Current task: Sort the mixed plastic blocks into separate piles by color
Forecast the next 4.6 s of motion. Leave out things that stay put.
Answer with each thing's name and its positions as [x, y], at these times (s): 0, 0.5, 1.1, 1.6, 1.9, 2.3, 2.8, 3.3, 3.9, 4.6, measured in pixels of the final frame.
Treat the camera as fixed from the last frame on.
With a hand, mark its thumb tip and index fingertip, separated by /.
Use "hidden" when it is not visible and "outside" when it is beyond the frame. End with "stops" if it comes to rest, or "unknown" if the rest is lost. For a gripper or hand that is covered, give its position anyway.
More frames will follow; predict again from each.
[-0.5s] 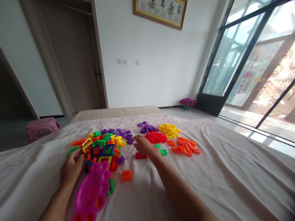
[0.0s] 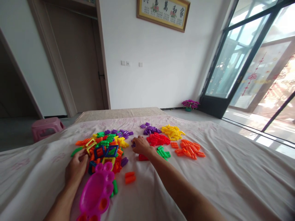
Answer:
purple block: [133, 145] [136, 140] [135, 140] [140, 131] hidden hidden hidden hidden hidden hidden
yellow block: hidden hidden [126, 145] [126, 145] [126, 145] [126, 145] [126, 145] [126, 145] [126, 146] [167, 130]
right hand: [135, 149]/[133, 143] [138, 145]/[136, 138] [137, 137]/[138, 133] [142, 133]/[141, 129] [139, 130]/[138, 127] [133, 137]/[130, 135] [140, 130]/[137, 128] [135, 130]/[135, 129] [127, 148]/[128, 144] [170, 132]/[168, 129]

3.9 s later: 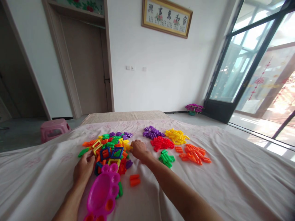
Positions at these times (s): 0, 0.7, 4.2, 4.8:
yellow block: [130, 148] [170, 133] hidden hidden
yellow block: hidden [129, 150] [132, 149] [167, 132]
right hand: [131, 150]/[132, 146] [174, 136]/[171, 133] [134, 150]/[131, 148] [170, 134]/[168, 130]

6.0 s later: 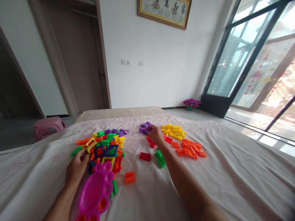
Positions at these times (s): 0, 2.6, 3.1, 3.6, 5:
blue square frame: [112, 150] [112, 150] [112, 150] [117, 145] [113, 143]
right hand: [148, 133]/[148, 129] [170, 141]/[166, 137] [122, 152]/[120, 144] [120, 149]/[119, 143] [116, 145]/[116, 141]

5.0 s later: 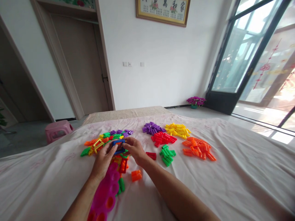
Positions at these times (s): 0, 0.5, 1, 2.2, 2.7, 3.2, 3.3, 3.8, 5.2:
blue square frame: [118, 143] [144, 138] [144, 140] stops
yellow square frame: [117, 160] [117, 160] [117, 163] hidden [79, 163] stops
green double block: hidden [132, 151] [132, 151] [131, 152] [158, 154] [167, 161] [167, 161] hidden hidden
left hand: [117, 145]/[119, 139] [107, 146]/[107, 145] [114, 160]/[116, 157] unknown
right hand: [122, 145]/[121, 141] [146, 135]/[146, 132] [145, 138]/[144, 135] [133, 150]/[130, 147] [159, 147]/[158, 149] unknown

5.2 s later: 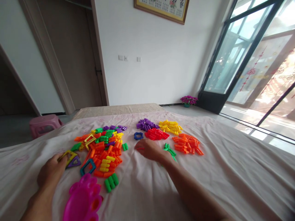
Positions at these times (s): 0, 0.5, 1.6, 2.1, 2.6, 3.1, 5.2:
orange double block: hidden [123, 163] [182, 131] hidden hidden hidden hidden
green triple block: [112, 182] [112, 182] [112, 182] [112, 182] [116, 184] [145, 154] [152, 159]
right hand: [140, 149]/[136, 148] [118, 170]/[119, 162] [183, 132]/[182, 126] [130, 163]/[120, 165] [121, 188]/[119, 181] [146, 160]/[143, 154] [150, 136]/[148, 137]

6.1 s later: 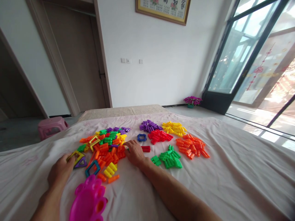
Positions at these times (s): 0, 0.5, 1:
yellow square frame: [76, 158] [82, 157] [82, 157]
left hand: [74, 154]/[73, 155] [78, 152]/[79, 154] [78, 151]/[79, 154]

